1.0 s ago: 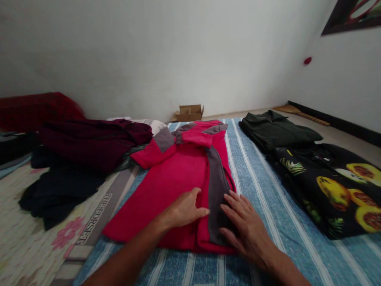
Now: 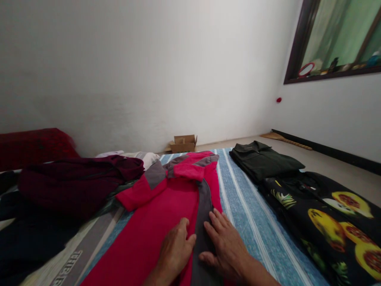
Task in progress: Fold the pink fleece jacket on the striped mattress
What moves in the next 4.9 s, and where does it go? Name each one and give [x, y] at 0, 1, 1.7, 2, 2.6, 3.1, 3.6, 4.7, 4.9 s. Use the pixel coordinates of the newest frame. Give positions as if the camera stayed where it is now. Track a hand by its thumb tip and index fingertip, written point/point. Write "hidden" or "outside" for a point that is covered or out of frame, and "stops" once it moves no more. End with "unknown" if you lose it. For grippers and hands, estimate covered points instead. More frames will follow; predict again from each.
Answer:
pink and gray fleece jacket: [177, 208] [182, 196] [183, 200] [182, 200] [183, 201] [183, 201] [184, 203] [184, 190] [187, 188]
left hand: [192, 234]/[191, 227] [219, 184]/[216, 178] [222, 186]/[219, 180] [223, 187]/[219, 180] [228, 190]/[223, 181] [227, 192]/[223, 183] [229, 190]/[224, 183] [209, 161]/[211, 160] [211, 157]/[209, 157]
right hand: [203, 258]/[204, 226] [217, 158]/[216, 155] [214, 156]/[216, 155] [212, 152]/[211, 153] [211, 156]/[212, 154] [215, 158]/[217, 157] [214, 157]/[216, 156] [214, 166]/[213, 165] [214, 165]/[214, 165]

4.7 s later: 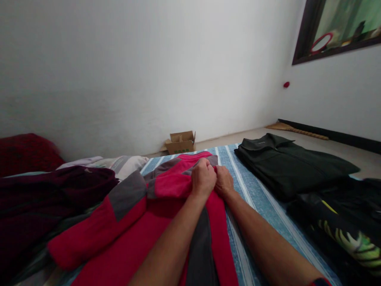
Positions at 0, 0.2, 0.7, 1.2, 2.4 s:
pink and gray fleece jacket: [171, 216] [177, 211] [175, 213] [179, 212] [177, 218]
left hand: [208, 168]/[211, 167] [211, 161]/[208, 160] [206, 161]/[202, 160] [217, 161]/[218, 161] [209, 160]/[210, 156]

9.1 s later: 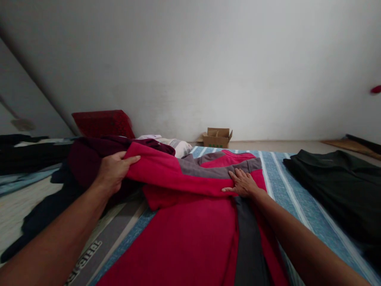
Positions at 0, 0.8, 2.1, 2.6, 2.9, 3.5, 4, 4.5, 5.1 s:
pink and gray fleece jacket: [207, 211] [209, 212] [205, 210] [206, 209] [206, 210] [206, 211] [205, 224] [204, 229] [207, 214]
left hand: [142, 157]/[139, 153] [171, 116]/[168, 115] unknown
right hand: [224, 189]/[230, 172] [222, 193]/[228, 172] [237, 168]/[233, 175] [237, 169]/[236, 172] [233, 169]/[231, 167] [227, 176]/[228, 171] outside/[232, 267] outside/[228, 269] unknown

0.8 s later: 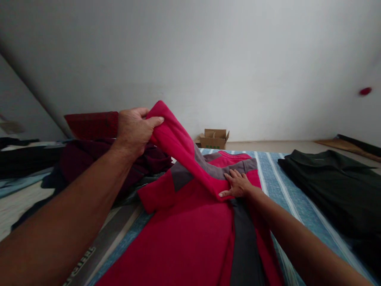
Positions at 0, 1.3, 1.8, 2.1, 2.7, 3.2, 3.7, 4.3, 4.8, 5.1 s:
pink and gray fleece jacket: [205, 213] [202, 211] [202, 210] [202, 211] [203, 212] [202, 226] [201, 230] [204, 216] [203, 220] [203, 223]
right hand: [219, 194]/[224, 173] [233, 169]/[229, 176] [234, 169]/[233, 172] [229, 170]/[228, 168] [223, 177]/[225, 172] outside/[228, 268] outside/[224, 270] unknown

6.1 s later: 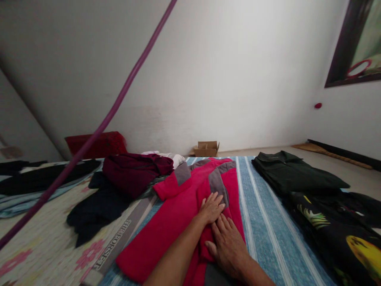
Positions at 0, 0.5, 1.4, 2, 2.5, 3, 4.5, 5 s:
pink and gray fleece jacket: [195, 204] [195, 205] [196, 207] [196, 206] [195, 205] [195, 206] [195, 203] [197, 196]
right hand: [205, 243]/[210, 219] [206, 242]/[210, 220] [208, 242]/[211, 221] [208, 242]/[211, 221] [207, 242]/[210, 220] [207, 242]/[211, 221] [208, 242]/[212, 225] [211, 236]/[212, 228]

